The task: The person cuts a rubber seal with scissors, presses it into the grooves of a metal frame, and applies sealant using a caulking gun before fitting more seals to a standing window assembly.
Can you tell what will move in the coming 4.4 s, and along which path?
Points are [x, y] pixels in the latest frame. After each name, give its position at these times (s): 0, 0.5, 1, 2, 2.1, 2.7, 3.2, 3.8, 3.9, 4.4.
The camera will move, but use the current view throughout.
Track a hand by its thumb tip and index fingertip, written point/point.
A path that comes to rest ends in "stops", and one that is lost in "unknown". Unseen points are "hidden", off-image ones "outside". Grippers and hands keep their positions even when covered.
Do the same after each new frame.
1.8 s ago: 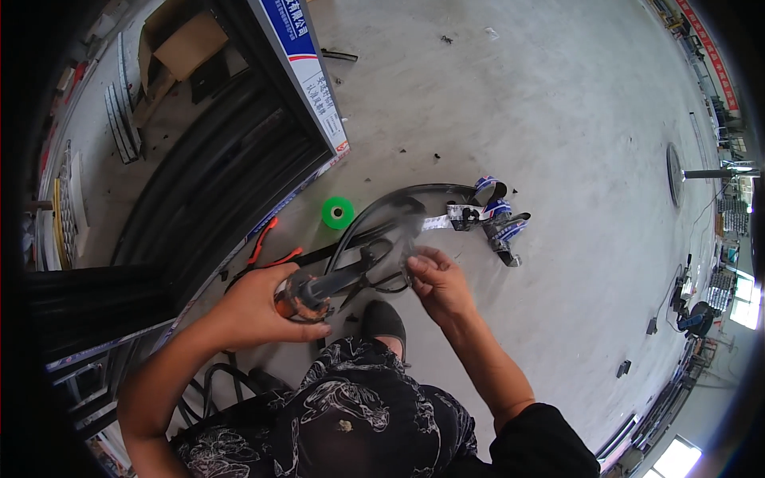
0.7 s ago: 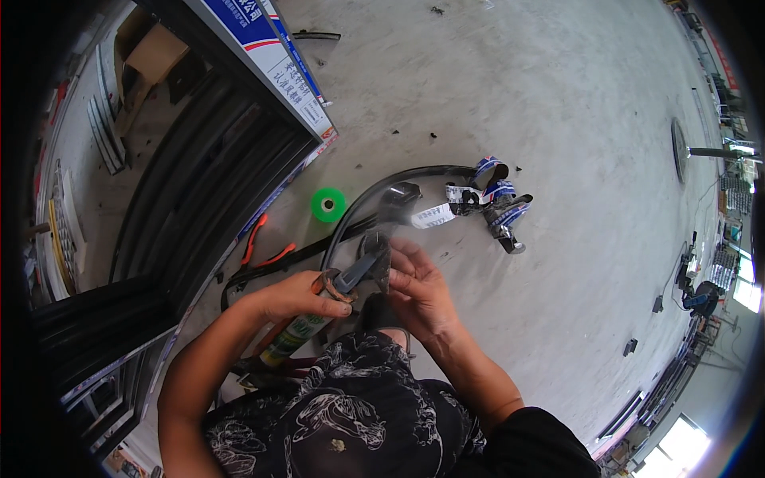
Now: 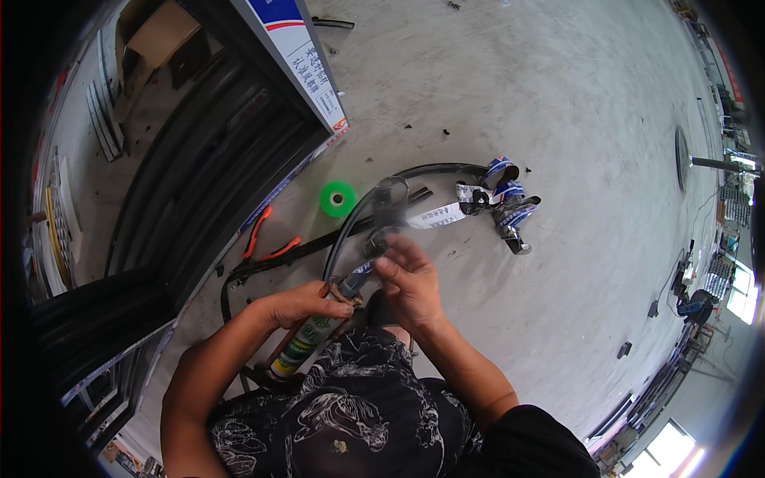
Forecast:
caulking gun with sealant tube: [307, 337] [312, 342] [311, 339] [304, 337] [304, 337] [301, 337] [297, 339] [243, 315] [228, 304] [158, 280]
strip of printed protective tape: [388, 215] [387, 213] [360, 213] [354, 208] [353, 208] [354, 204] [410, 169] [460, 227] stops
left hand: [350, 313]/[357, 303] [344, 308]/[360, 309] [334, 309]/[358, 309] [325, 300]/[348, 307] [324, 300]/[347, 307] [333, 294]/[344, 298] [330, 319]/[345, 309] [243, 285]/[264, 253] [221, 278]/[245, 244] [45, 187]/[88, 187]
right hand: [378, 263]/[384, 237] [374, 257]/[390, 231] [368, 250]/[390, 222] [358, 247]/[371, 228] [358, 248]/[371, 229] [369, 227]/[380, 202] [470, 220]/[482, 198] [537, 246]/[547, 230] [528, 250]/[538, 230] [318, 251]/[276, 225]

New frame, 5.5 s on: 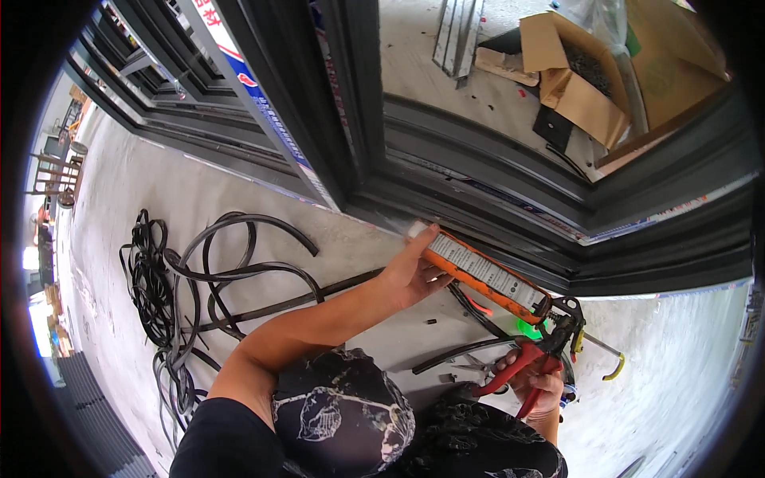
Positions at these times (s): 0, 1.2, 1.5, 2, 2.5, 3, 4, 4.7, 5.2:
caulking gun with sealant tube: [508, 290] [461, 256] [455, 265] [451, 265] [453, 266] [453, 273] [447, 283] [435, 278] [442, 277]
left hand: [439, 225]/[446, 240] [388, 201]/[407, 216] [388, 204]/[406, 220] [386, 206]/[404, 222] [387, 206]/[404, 223] [392, 207]/[407, 222] [380, 211]/[405, 227] [372, 207]/[401, 222] [378, 204]/[407, 221]
right hand: [537, 386]/[522, 339] [496, 339]/[482, 306] [483, 348]/[475, 317] [483, 346]/[471, 320] [484, 346]/[471, 322] [473, 353]/[463, 325] [468, 365]/[463, 336] [461, 352]/[455, 328] [461, 360]/[459, 328]

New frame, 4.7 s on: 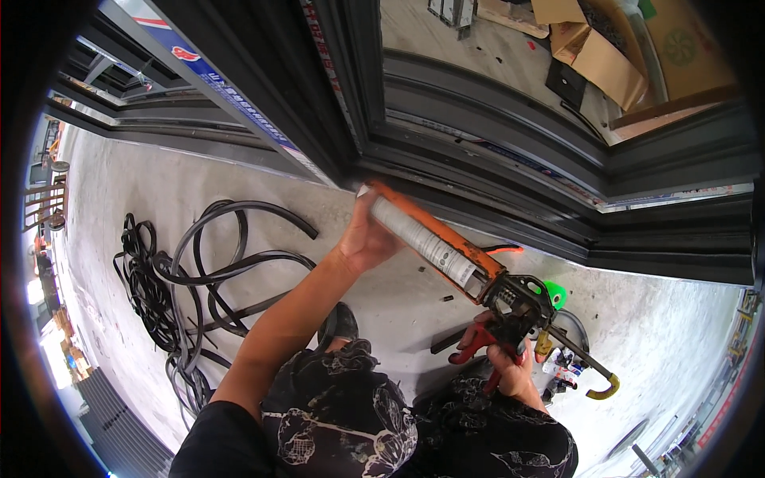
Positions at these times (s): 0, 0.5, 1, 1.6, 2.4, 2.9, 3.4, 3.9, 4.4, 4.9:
caulking gun with sealant tube: [454, 263] [462, 260] [459, 261] [459, 277] [576, 371] [578, 365] [577, 350] [578, 351] [571, 352] [572, 346]
left hand: [374, 182]/[408, 196] [381, 178]/[415, 194] [378, 179]/[413, 195] [373, 192]/[409, 204] [567, 267]/[569, 287] [592, 291]/[590, 313] [589, 279]/[588, 302] stops
right hand: [489, 349]/[479, 317] [487, 354]/[483, 317] [486, 355]/[477, 319] [488, 371]/[481, 333] [543, 450]/[561, 420] [537, 441]/[565, 416] [537, 424]/[568, 397] stops

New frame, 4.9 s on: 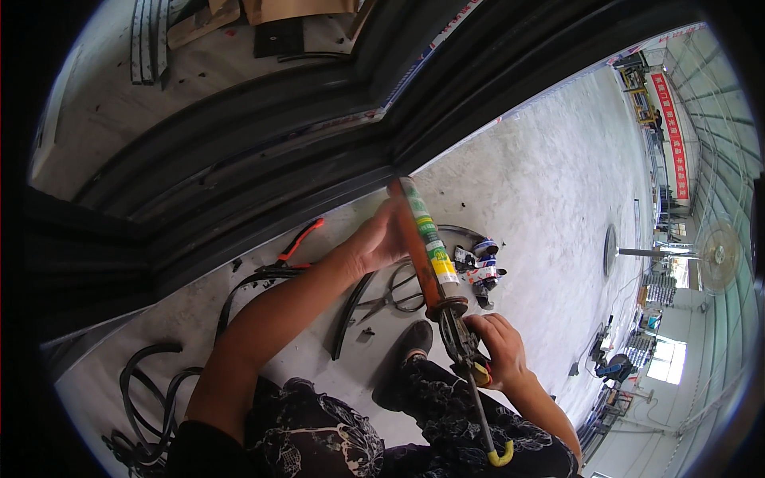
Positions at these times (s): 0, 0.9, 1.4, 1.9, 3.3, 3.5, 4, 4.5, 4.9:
caulking gun with sealant tube: [435, 268] [361, 289] [289, 371] [326, 378] hidden hidden hidden hidden hidden
short black rubber seal strip: [348, 311] [348, 311] [348, 311] [348, 311] [348, 311] [365, 274] [386, 274] [238, 254] [180, 354]
long black rubber seal strip: [241, 284] [241, 284] [241, 284] [241, 284] [249, 273] [248, 271] [218, 317] [213, 385] [213, 385]
left hand: [400, 194]/[427, 214] [310, 183]/[360, 196] [171, 253]/[226, 225] [285, 401]/[250, 327] [238, 308]/[224, 292] [231, 318]/[220, 303] [194, 377]/[193, 371] [162, 381]/[132, 339] unknown
right hand: [464, 359]/[467, 322] [444, 361]/[431, 327] [334, 400]/[325, 328] [338, 360]/[318, 309] [397, 291]/[392, 279] [379, 282]/[370, 272] [398, 289]/[392, 273] [281, 307]/[280, 284] [278, 304]/[271, 285]

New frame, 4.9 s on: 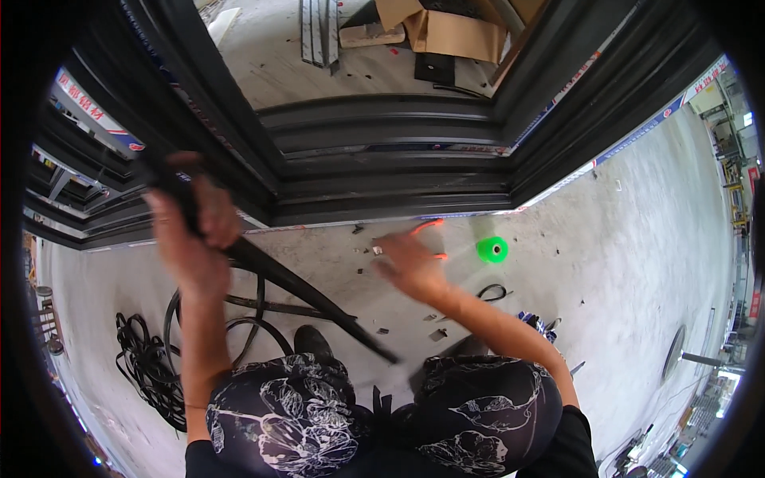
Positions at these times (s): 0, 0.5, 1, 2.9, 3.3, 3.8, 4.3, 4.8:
short black rubber seal strip: [269, 265] [358, 262] [399, 262] [379, 285] [377, 287] [372, 278] [359, 246] [250, 172]
large black-handled scissors: [488, 294] [466, 305] [473, 282] [441, 287] [439, 289] [435, 281] [497, 208] [387, 263]
left hand: [135, 199]/[189, 165] [343, 277]/[342, 262] [377, 270]/[368, 278] [334, 290]/[358, 310] [340, 286]/[362, 312] [336, 272]/[353, 311] [336, 243]/[361, 257] [69, 115]/[129, 42]
right hand: [373, 265]/[373, 249] [481, 316]/[471, 301] [465, 308]/[471, 281] [441, 290]/[441, 266] [425, 308]/[439, 279] [413, 309]/[429, 283] [456, 242]/[450, 221] [367, 277]/[376, 245]

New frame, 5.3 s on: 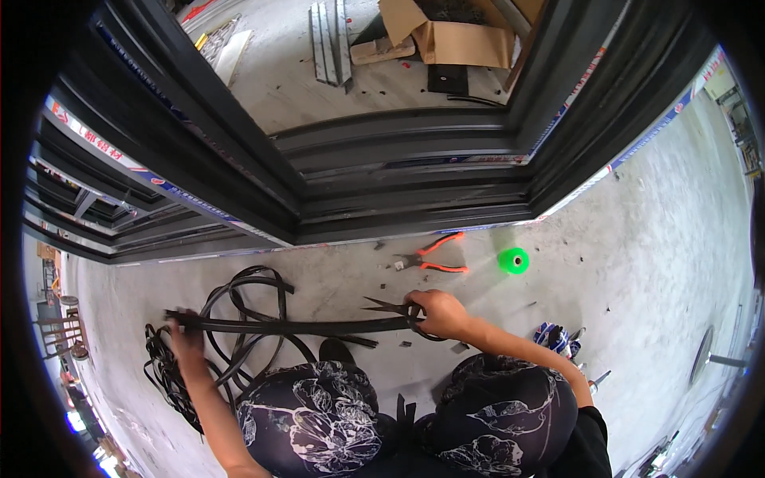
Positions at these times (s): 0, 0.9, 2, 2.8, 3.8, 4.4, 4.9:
short black rubber seal strip: [299, 327] [377, 297] [364, 273] [359, 277] [372, 294] [365, 301] [359, 308]
large black-handled scissors: [404, 310] [427, 275] [413, 292] [408, 295] [426, 288] [419, 293] [416, 301]
left hand: [174, 311]/[179, 303] [387, 303]/[391, 300] [373, 285]/[371, 271] [369, 286]/[369, 266] [374, 304]/[385, 286] [367, 311]/[377, 294] [365, 326]/[374, 303]
right hand: [420, 319]/[413, 302] [417, 300]/[428, 271] [404, 326]/[406, 282] [389, 318]/[406, 304] [450, 299]/[425, 265] [444, 296]/[417, 266] [438, 298]/[426, 281]

